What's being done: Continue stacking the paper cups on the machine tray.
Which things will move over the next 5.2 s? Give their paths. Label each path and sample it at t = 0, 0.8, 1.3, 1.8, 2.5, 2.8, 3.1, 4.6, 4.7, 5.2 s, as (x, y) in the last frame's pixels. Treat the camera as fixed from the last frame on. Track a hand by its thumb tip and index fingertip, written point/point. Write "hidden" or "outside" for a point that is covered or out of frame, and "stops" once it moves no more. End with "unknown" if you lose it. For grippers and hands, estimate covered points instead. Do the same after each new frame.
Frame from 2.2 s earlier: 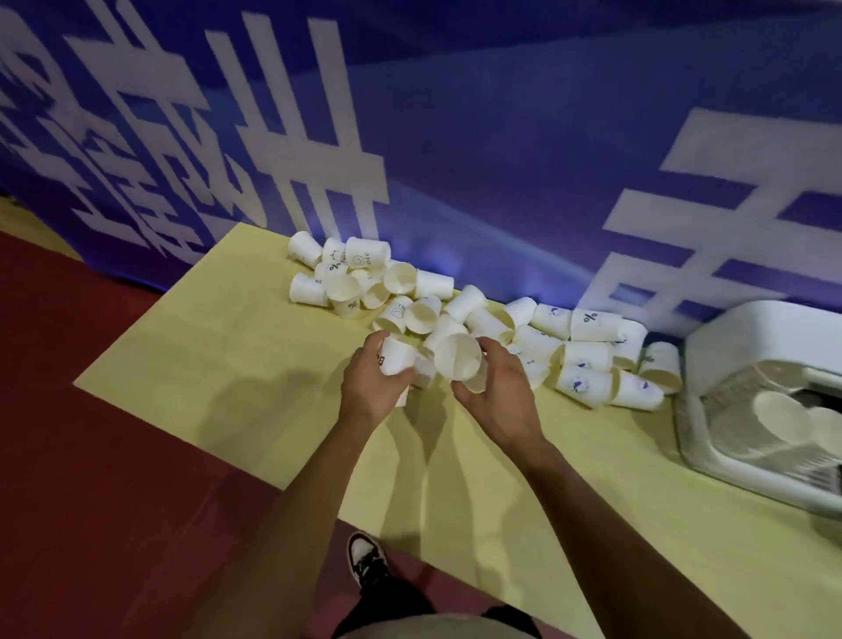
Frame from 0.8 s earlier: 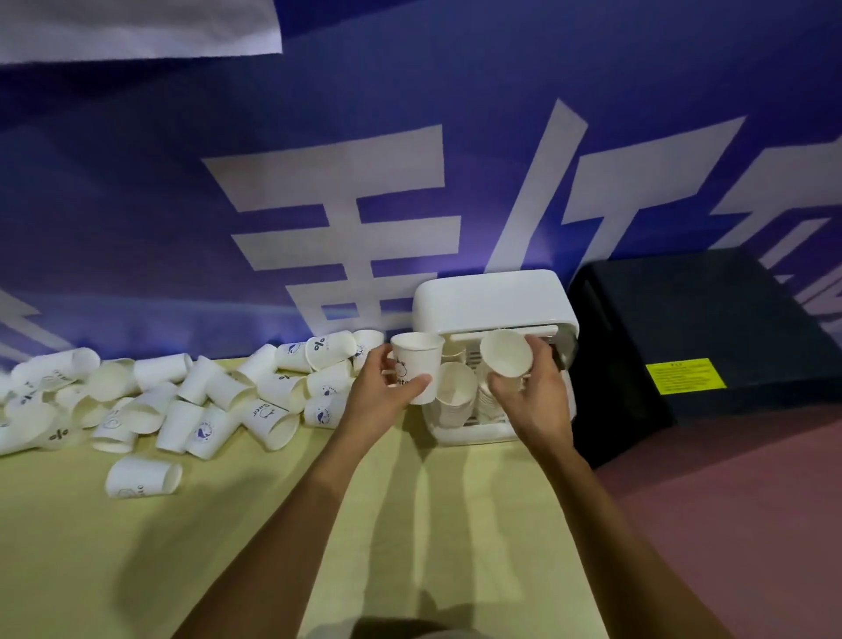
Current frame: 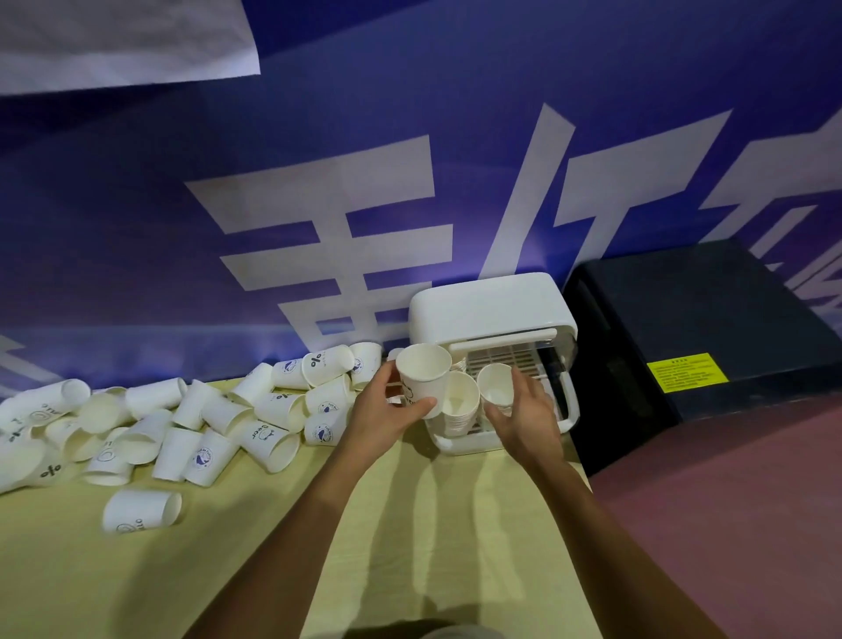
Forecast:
white paper cup with dark print: (424, 375) (456, 399) stops
white paper cup: (497, 387) (512, 363) (506, 381) (499, 387) (491, 356) stops
stack of white paper cups: (493, 406) (500, 398) (497, 406) (495, 408) (490, 367) stops
white paper cup with HELLO smiley: (141, 511) (141, 511) (141, 511) (141, 511) (141, 511) (141, 511) (141, 511) (141, 511) (141, 511) (160, 498)
left hand: (434, 398)/(408, 361) (452, 404)/(438, 374) (443, 408)/(432, 384) (445, 406)/(432, 385) (407, 412)/(413, 396) (413, 410)/(417, 393) (403, 424)/(405, 407) (126, 507)/(109, 523) (129, 496)/(108, 514) (157, 491)/(127, 503)
right hand: (486, 401)/(515, 369) (498, 379)/(529, 348) (492, 401)/(525, 363) (479, 407)/(520, 370) (471, 366)/(500, 363) (473, 371)/(500, 365) (484, 389)/(502, 373) (189, 463)/(211, 464) (185, 469)/(202, 467) (202, 477)/(224, 472)

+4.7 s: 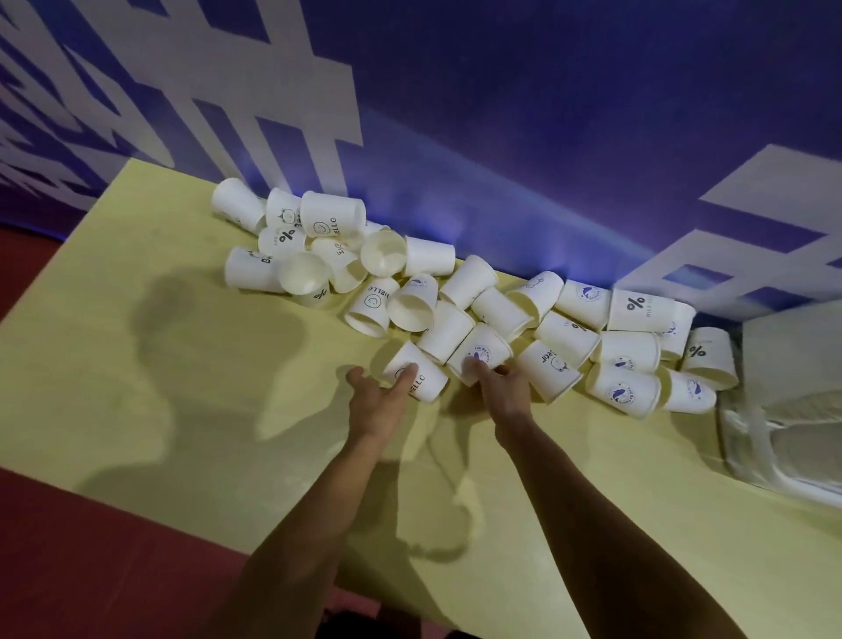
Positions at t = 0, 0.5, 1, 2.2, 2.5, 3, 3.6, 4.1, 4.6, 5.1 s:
white paper cup with HELLO smiley: (416, 373) (436, 380) (603, 424) (800, 489) (782, 469) (782, 484) (794, 501) outside outside outside
white paper cup with blue logo: (480, 354) (526, 379) (693, 447) outside outside outside outside outside outside hidden
left hand: (411, 365)/(366, 365) (444, 376)/(394, 366) (629, 441)/(579, 397) (820, 517)/(804, 464) (800, 500)/(788, 447) (798, 516)/(793, 459) (816, 537)/(806, 477) outside outside outside/(829, 485)
right hand: (467, 362)/(475, 364) (517, 393)/(524, 392) (686, 462)/(682, 453) outside outside outside outside outside outside outside

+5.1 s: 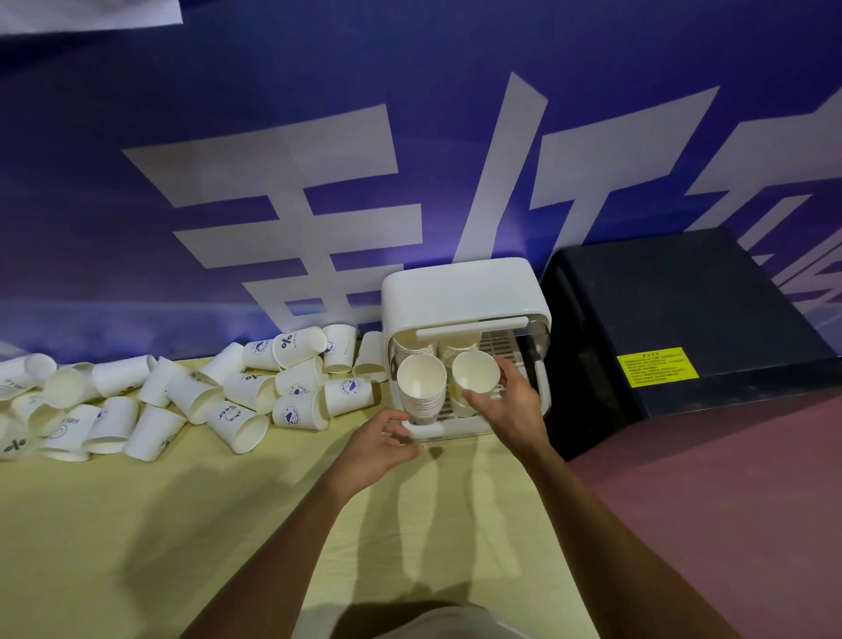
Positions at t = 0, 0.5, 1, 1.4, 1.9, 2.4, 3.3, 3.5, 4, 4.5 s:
white paper cup with blue logo: (300, 412) (300, 412) (300, 412) (300, 406) (310, 430) (338, 442) (400, 435) (401, 432) (408, 431) (425, 446)
white paper cup with blue logo: (349, 395) (349, 395) (349, 395) (336, 395) (339, 433) (367, 442) (472, 371) (467, 376) (470, 390) (466, 394)
left hand: (423, 448)/(412, 420) (405, 450)/(392, 422) (319, 443)/(301, 412) (314, 418)/(299, 388) (304, 444)/(312, 406) (341, 467)/(332, 422) (407, 463)/(392, 414) (407, 459)/(393, 412) (415, 453)/(400, 412) (436, 460)/(422, 423)
right hand: (463, 392)/(484, 362) (446, 420)/(448, 411) (335, 439)/(347, 406) (329, 419)/(339, 377) (340, 452)/(344, 415) (348, 463)/(368, 431) (458, 392)/(483, 366) (454, 397)/(478, 371) (471, 391)/(490, 373) (420, 436)/(438, 416)

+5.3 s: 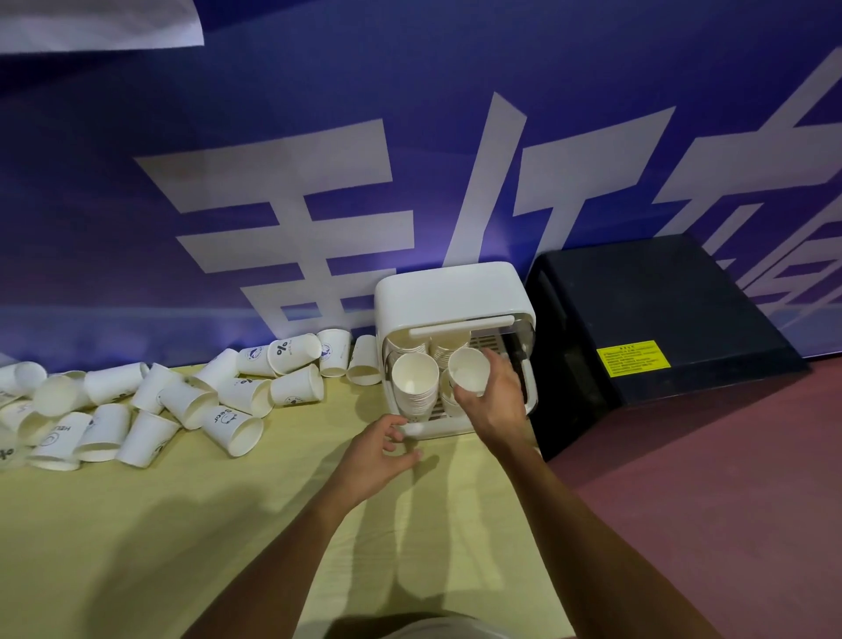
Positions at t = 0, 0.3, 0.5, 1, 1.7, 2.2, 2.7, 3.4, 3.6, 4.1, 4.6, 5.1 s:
white paper cup with tiger print: (233, 430) (233, 430) (233, 430) (233, 430) (239, 426) (239, 443) (242, 439) (343, 420) (360, 432) (385, 429) (394, 425) (406, 432)
white paper cup: (297, 386) (297, 386) (297, 386) (297, 386) (297, 386) (290, 394) (285, 405) (401, 379) (466, 370) (464, 373) (458, 384) (455, 384)
left hand: (422, 454)/(408, 425) (418, 446)/(403, 417) (407, 439)/(393, 412) (275, 459)/(257, 423) (222, 449)/(233, 408) (232, 464)/(229, 427) (243, 461)/(227, 432) (350, 444)/(330, 413) (370, 456)/(350, 425) (393, 451)/(374, 414) (401, 446)/(384, 406) (419, 452)/(406, 416)
right hand: (453, 382)/(480, 351) (441, 392)/(470, 365) (448, 373)/(456, 352) (293, 427)/(306, 386) (280, 377)/(310, 358) (284, 387)/(326, 382) (283, 406)/(301, 404) (395, 385)/(429, 358) (458, 374)/(500, 354) (452, 385)/(482, 352) (460, 397)/(475, 376) (419, 415)/(431, 411)

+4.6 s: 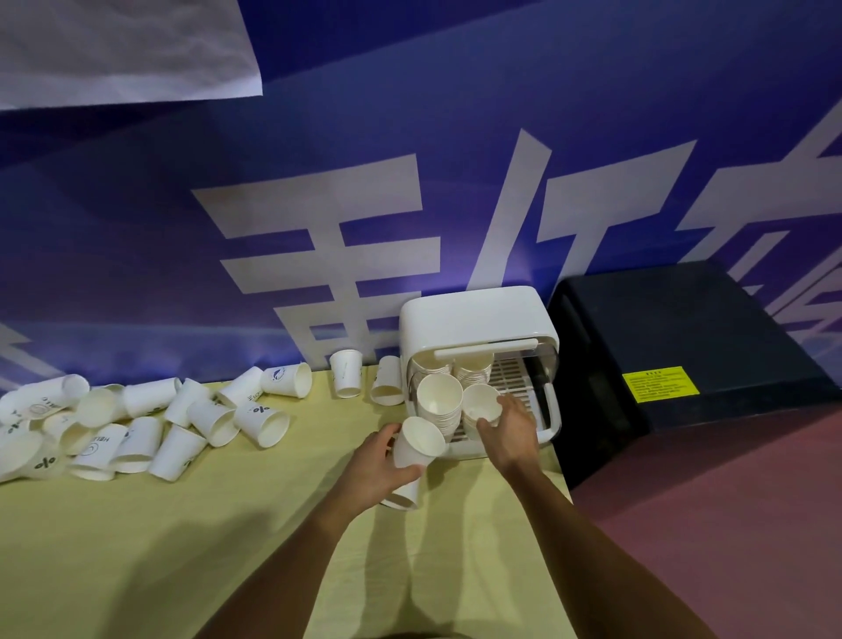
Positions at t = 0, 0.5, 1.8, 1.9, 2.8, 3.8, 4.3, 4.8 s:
white paper cup with tiger print: (418, 445) (430, 454) (480, 402) (480, 401) (478, 406) hidden hidden hidden
white paper cup with percent sign: (401, 494) (401, 494) (402, 475) (402, 475) (378, 480) (494, 386) (487, 386) (488, 394)
left hand: (425, 467)/(408, 426) (444, 473)/(430, 436) (416, 471)/(395, 439) (415, 475)/(392, 443) (386, 450)/(380, 463) (400, 439)/(402, 456) stops
right hand: (483, 420)/(498, 399) (444, 436)/(455, 433) (467, 425)/(494, 386) (471, 424)/(501, 383) (395, 493)/(381, 444) (472, 403)/(509, 373) (472, 404)/(503, 373) (472, 411)/(502, 384)

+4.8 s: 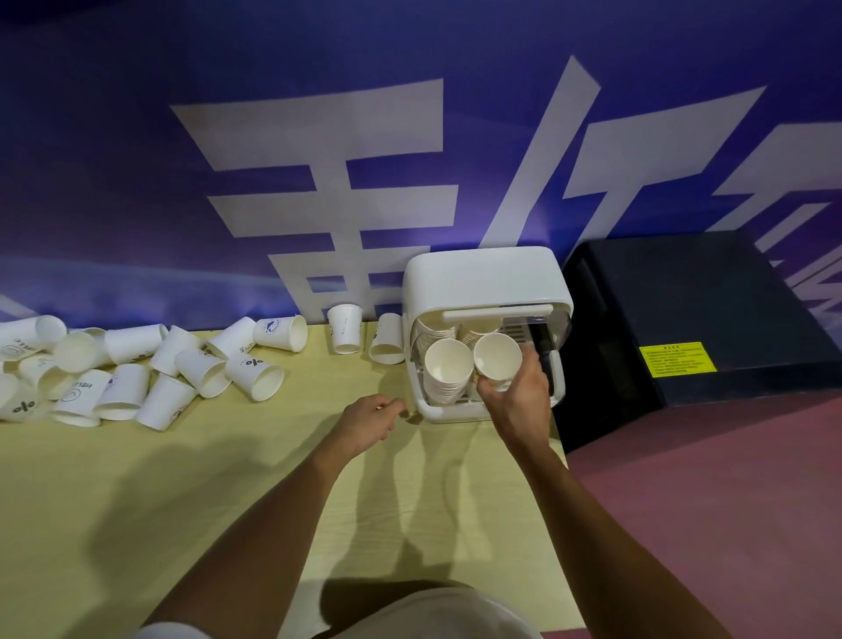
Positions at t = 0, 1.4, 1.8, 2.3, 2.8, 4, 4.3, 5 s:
white paper cup with blue logo: (345, 328) (345, 328) (345, 328) (347, 326) (318, 330) (401, 356) (402, 358) (413, 349)
white paper cup with percent sign: (387, 339) (387, 339) (387, 339) (383, 339) (364, 348) (516, 353) (503, 355) hidden
left hand: (402, 401)/(398, 418) (338, 370)/(336, 383) (340, 343)/(325, 347) (355, 333)/(332, 333) (325, 338)/(305, 336) (406, 386)/(385, 355) (407, 386)/(389, 356) (421, 377)/(401, 344)
right hand: (479, 377)/(512, 351) (354, 358)/(383, 371) (358, 339)/(362, 359) (370, 336)/(363, 353) (359, 347)/(364, 357) (508, 362)/(549, 336) (489, 366)/(520, 334) (464, 349)/(472, 335)

